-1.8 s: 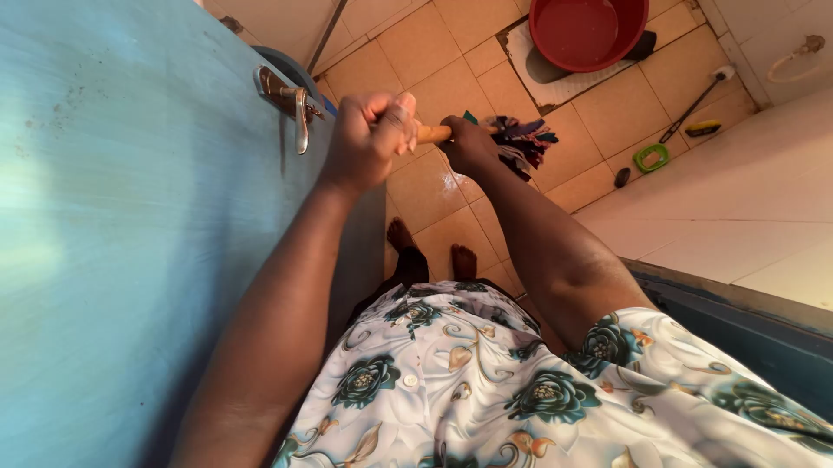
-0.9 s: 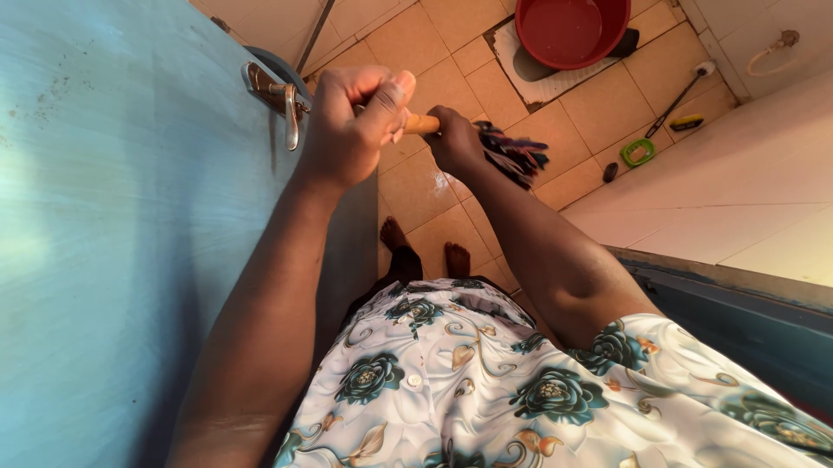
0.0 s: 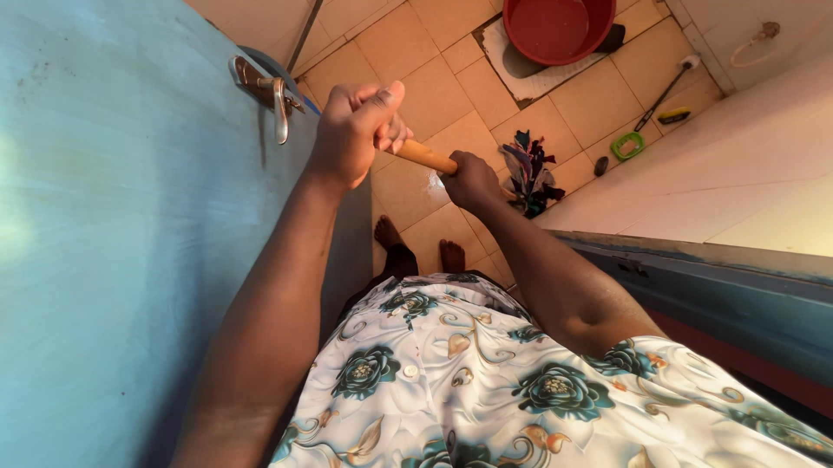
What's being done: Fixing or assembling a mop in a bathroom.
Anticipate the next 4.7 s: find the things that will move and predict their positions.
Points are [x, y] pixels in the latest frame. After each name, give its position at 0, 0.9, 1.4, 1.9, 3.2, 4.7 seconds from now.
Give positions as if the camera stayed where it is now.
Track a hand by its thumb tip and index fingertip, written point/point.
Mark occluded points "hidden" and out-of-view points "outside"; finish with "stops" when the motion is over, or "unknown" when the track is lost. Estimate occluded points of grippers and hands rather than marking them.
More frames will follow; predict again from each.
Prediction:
wooden-handled rag mop: [502, 179] [515, 171] [504, 152] [494, 154] [500, 151] [588, 90]
left hand: [395, 84]/[379, 131] [423, 87]/[406, 131] [429, 77]/[394, 126] [399, 86]/[382, 132] [425, 92]/[401, 133] [644, 50]/[606, 49]
right hand: [439, 173]/[448, 170] [449, 158]/[462, 155] [440, 136]/[448, 135] [432, 151]/[441, 143] [440, 152]/[449, 143] [689, 10]/[644, 12]

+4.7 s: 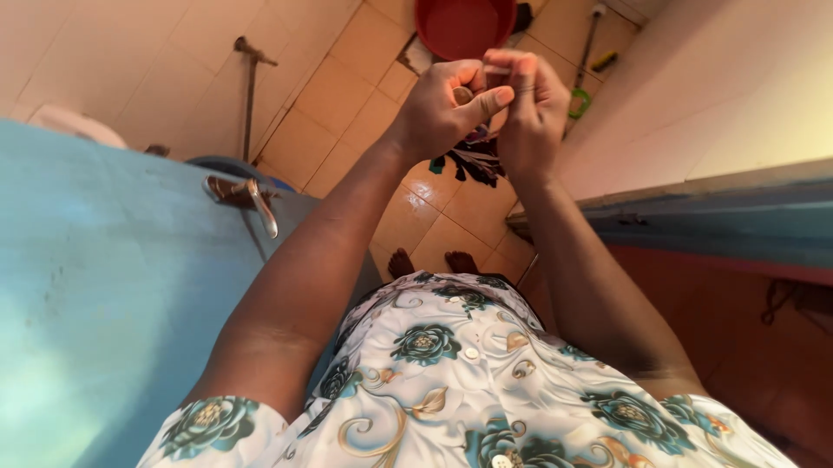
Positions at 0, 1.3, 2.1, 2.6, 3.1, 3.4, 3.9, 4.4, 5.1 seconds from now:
wooden-handled rag mop: [474, 140] [547, 10] outside outside outside outside outside outside outside
left hand: [504, 97]/[474, 104] [564, 29]/[556, 34] [506, 17]/[494, 18] [540, 5]/[532, 3] [547, 13]/[543, 13] [511, 33]/[504, 33] [548, 14]/[537, 17] [541, 6]/[528, 9] outside
right hand: [523, 58]/[492, 66] outside outside outside outside outside outside outside outside

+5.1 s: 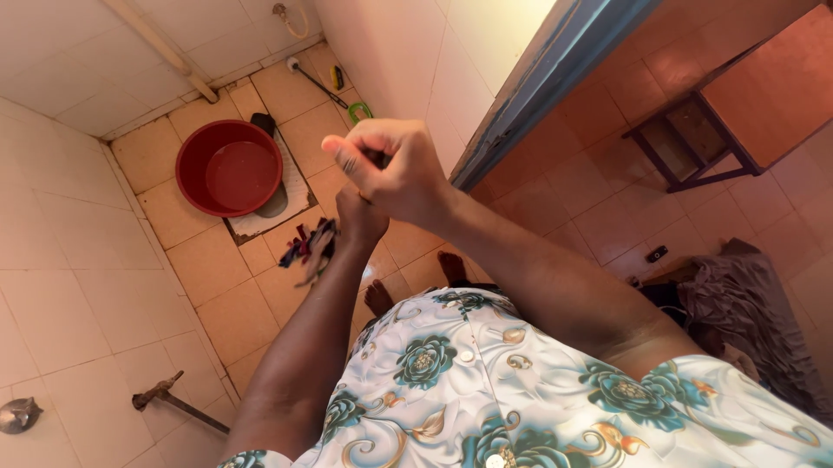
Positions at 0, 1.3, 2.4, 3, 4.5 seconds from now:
wooden-handled rag mop: [329, 238] [342, 276] [328, 267] [311, 266] [337, 273]
left hand: [387, 186]/[382, 183] [404, 216]/[395, 224] [385, 228]/[379, 232] [381, 211]/[381, 210] [396, 211]/[395, 205]
right hand: [332, 147]/[354, 168] [374, 187]/[392, 207] [350, 179]/[364, 196] [289, 252]/[319, 248] [333, 238]/[342, 234]

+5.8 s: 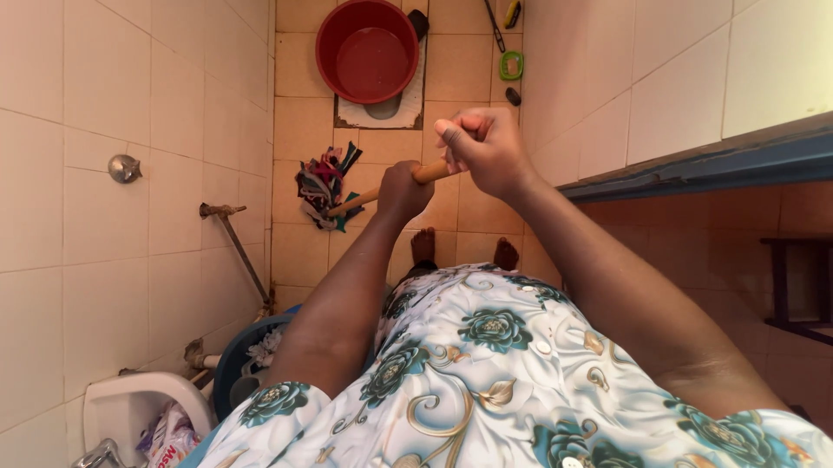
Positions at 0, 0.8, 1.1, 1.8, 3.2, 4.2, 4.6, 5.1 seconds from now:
wooden-handled rag mop: [361, 200] [411, 142] [387, 174] [412, 158] [436, 154] [388, 179] [433, 156] [463, 145]
left hand: [429, 175]/[422, 182] [490, 130]/[478, 136] [457, 154]/[450, 161] [486, 142]/[480, 143] [512, 125]/[516, 111] [453, 166]/[447, 162] [513, 141]/[514, 121] [525, 142]/[522, 129]
right hand: [441, 126]/[443, 148] [477, 67]/[478, 88] [477, 95]/[473, 110] [471, 87]/[480, 115] [434, 105]/[461, 123] [476, 112]/[480, 127] [458, 112]/[482, 119] [495, 84]/[502, 95]

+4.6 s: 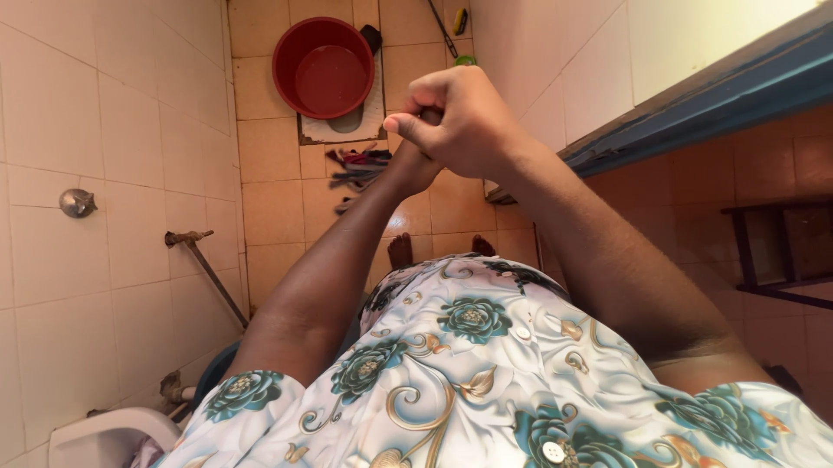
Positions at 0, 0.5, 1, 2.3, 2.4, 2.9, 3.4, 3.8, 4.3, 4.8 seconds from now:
wooden-handled rag mop: [380, 166] [407, 153] [357, 181] [358, 150] [368, 146] [385, 154] [368, 128] [339, 108] [360, 86] [380, 93]
left hand: [460, 145]/[459, 127] [471, 145]/[468, 133] [419, 169]/[414, 167] [412, 149]/[403, 144] [419, 151]/[409, 146] [421, 173]/[417, 175] [425, 154]/[409, 154] [392, 143]/[382, 137] [392, 121]/[388, 114] [392, 130]/[369, 108]
right hand: [390, 121]/[416, 126] [419, 91]/[430, 101] [416, 112]/[409, 137] [395, 147]/[388, 147] [398, 154]/[393, 155] [410, 213]/[414, 209] [394, 163]/[414, 169] [360, 152]/[382, 155] [378, 117]/[391, 124] [401, 100]/[405, 107]

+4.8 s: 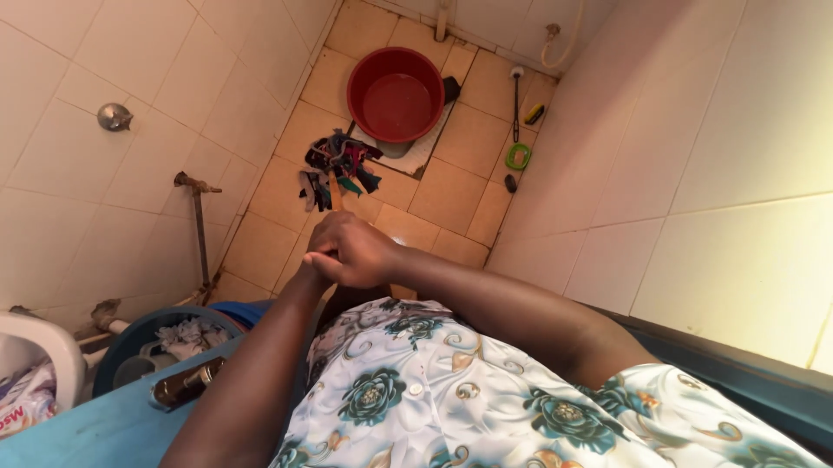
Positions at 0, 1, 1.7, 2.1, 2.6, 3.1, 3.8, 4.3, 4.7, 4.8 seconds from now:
wooden-handled rag mop: [336, 196] [327, 200] [318, 218] [302, 213] [294, 217] [287, 226] [276, 246] [266, 268] [282, 271] [283, 266]
left hand: [354, 213]/[341, 181] [364, 237]/[359, 227] [361, 238]/[362, 233] [363, 249]/[355, 242] [355, 238]/[347, 235] [361, 260]/[348, 256] [330, 257]/[324, 258] [337, 261]/[323, 259] [355, 284]/[344, 280] [355, 281]/[345, 275]
right hand: [310, 258]/[320, 258] [303, 261]/[324, 264] [300, 280]/[320, 281] [302, 259]/[319, 259] [292, 252]/[312, 257] [294, 273]/[312, 272] [264, 286]/[278, 286] [253, 276]/[274, 288] [287, 335]/[315, 324] [288, 319]/[312, 313]

